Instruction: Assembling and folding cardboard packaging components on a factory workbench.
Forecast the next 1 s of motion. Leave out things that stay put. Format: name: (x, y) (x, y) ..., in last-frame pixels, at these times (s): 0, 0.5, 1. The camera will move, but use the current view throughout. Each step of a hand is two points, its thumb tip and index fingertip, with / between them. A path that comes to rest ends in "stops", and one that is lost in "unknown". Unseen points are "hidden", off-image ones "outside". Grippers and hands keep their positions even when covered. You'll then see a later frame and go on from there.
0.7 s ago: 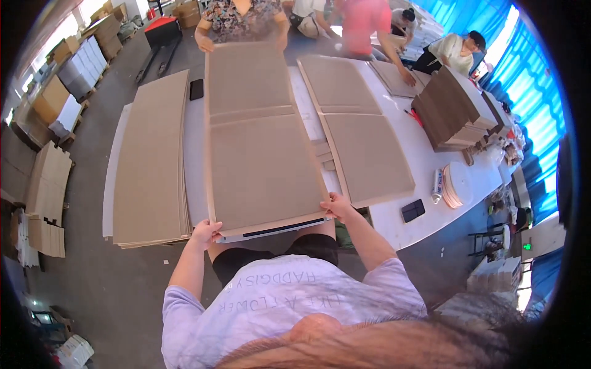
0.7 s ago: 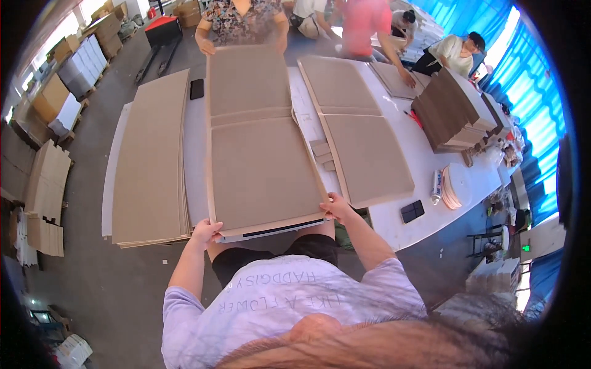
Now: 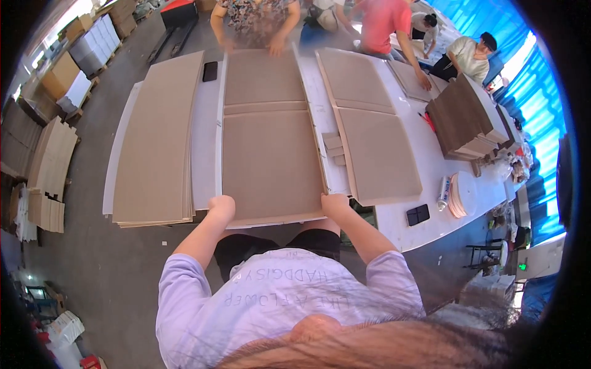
left hand: (227, 213)/(226, 208) (226, 201)/(212, 186) (231, 202)/(218, 187)
right hand: (324, 204)/(326, 201) (322, 187)/(331, 169) (323, 191)/(328, 170)

